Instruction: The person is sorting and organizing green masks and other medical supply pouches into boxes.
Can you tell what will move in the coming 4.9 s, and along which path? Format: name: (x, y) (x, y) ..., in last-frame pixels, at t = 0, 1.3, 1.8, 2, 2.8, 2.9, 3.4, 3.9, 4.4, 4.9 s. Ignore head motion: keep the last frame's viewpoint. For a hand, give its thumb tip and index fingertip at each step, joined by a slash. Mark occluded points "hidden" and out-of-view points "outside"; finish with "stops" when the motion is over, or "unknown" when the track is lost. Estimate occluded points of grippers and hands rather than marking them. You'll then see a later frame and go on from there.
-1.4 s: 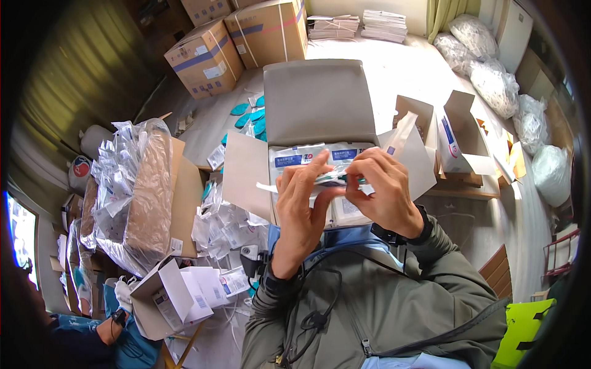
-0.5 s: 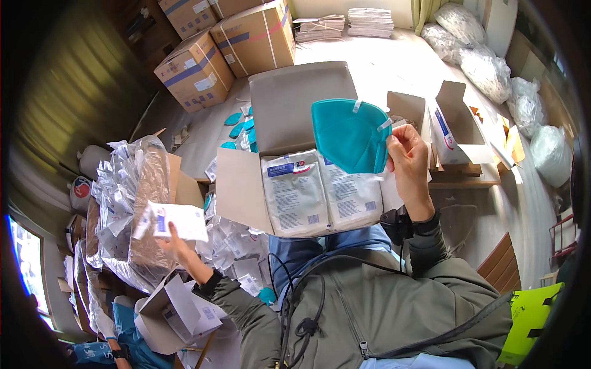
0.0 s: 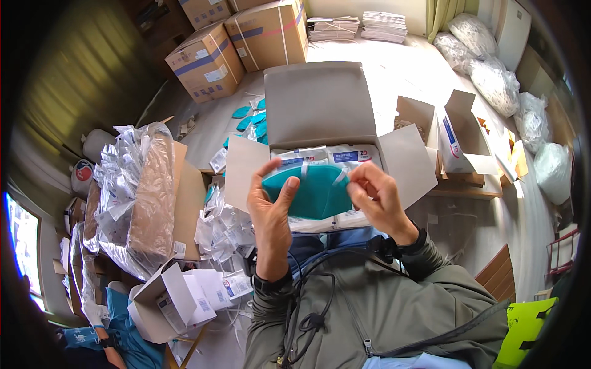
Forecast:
teal folded mask: (311, 191) (257, 177) (290, 200) (294, 201) (319, 267) (315, 269) (285, 203) (322, 241) (275, 234) (303, 205)
white elastic mask straps: hidden (322, 206) (343, 212) (349, 229) (371, 296) (376, 294) (329, 231) (353, 263) (316, 251) (329, 238)
left hand: (294, 179)/(275, 160) (298, 185)/(310, 180) (332, 212)/(334, 225) (339, 215)/(340, 223) (333, 314)/(352, 293) (324, 321)/(339, 303) (330, 210)/(329, 226) (357, 280)/(354, 269) (320, 260)/(318, 257) (353, 227)/(347, 209)
right hand: (353, 183)/(353, 179) (340, 206)/(341, 203) (356, 218)/(349, 202) (348, 225)/(338, 202) (401, 291)/(398, 282) (416, 291)/(412, 282) (366, 203)/(357, 212) (375, 280)/(382, 270) (457, 130)/(457, 124) (349, 207)/(345, 185)

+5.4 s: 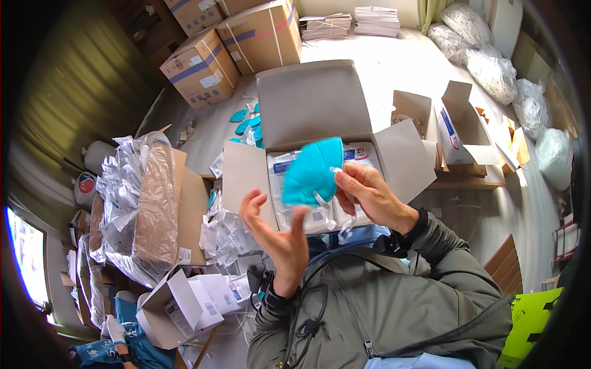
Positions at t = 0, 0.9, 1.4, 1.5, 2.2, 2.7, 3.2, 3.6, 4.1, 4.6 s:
teal folded mask: (313, 173) (319, 211) (293, 167) (287, 157) (277, 123) (287, 134) (298, 174) (305, 196) (292, 174) (281, 152)
white elastic mask straps: (340, 224) (333, 191) (315, 181) (319, 186) (343, 158) (300, 166) (322, 169) (322, 176) (303, 180) (357, 187)
left hand: (301, 204)/(267, 190) (295, 193)/(300, 194) (266, 135)/(276, 142) (257, 124)/(267, 130) (251, 131)/(253, 127) (263, 145)/(263, 137) (310, 183)/(306, 176) (277, 170)/(282, 167) (271, 141)/(281, 143) (245, 138)/(253, 136)
right hand: (341, 173)/(341, 191) (350, 183)/(356, 188) (352, 189)/(346, 204) (339, 209)/(341, 217) (325, 158)/(331, 152) (296, 186)/(295, 173) (334, 159)/(335, 181) (338, 179)/(340, 187) (302, 233)/(322, 230) (356, 193)/(361, 199)

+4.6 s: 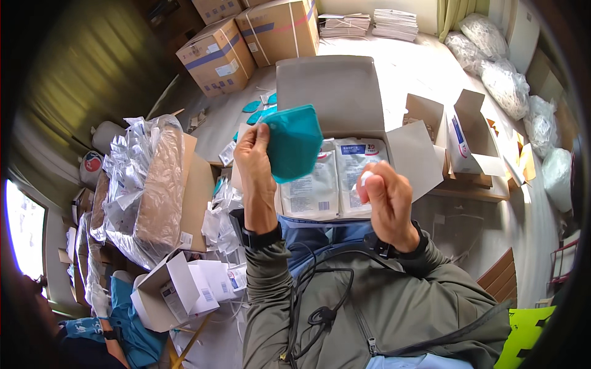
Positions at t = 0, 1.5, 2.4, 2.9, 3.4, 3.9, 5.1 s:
white mask pouch: (309, 187) (309, 187) (311, 186) (330, 186) (348, 200) (353, 191) (332, 179)
white elastic mask straps: (366, 178) (469, 89) hidden hidden hidden hidden hidden
left hand: (259, 125)/(267, 123) (318, 211)/(313, 210) (334, 222)/(323, 224) (306, 166)/(306, 160) (356, 177)/(353, 177) (336, 148)/(340, 161) (312, 156)/(316, 159)
right hand: (365, 184)/(369, 191) (453, 86)/(451, 83) (326, 164)/(322, 150) (350, 177)/(353, 154) (363, 190)/(372, 186) (358, 185)/(369, 177) (356, 176)/(353, 164)

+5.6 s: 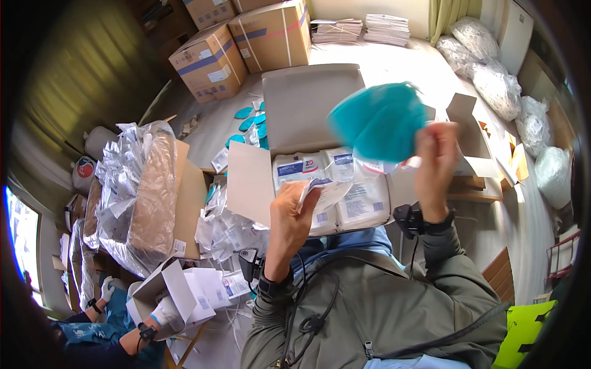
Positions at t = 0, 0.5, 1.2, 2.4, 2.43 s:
white mask pouch: (321, 194) (173, 212) (201, 208) hidden hidden
teal folded mask: (380, 123) (434, 132) (411, 143) (316, 191) (317, 193)
left hand: (317, 195)/(316, 188) (171, 244)/(188, 246) (196, 218)/(197, 219) (317, 200)/(319, 189) (315, 200)/(318, 190)
right hand: (423, 134)/(424, 133) (470, 146)/(467, 147) (452, 147)/(452, 147) (356, 196)/(364, 159) (351, 196)/(367, 154)

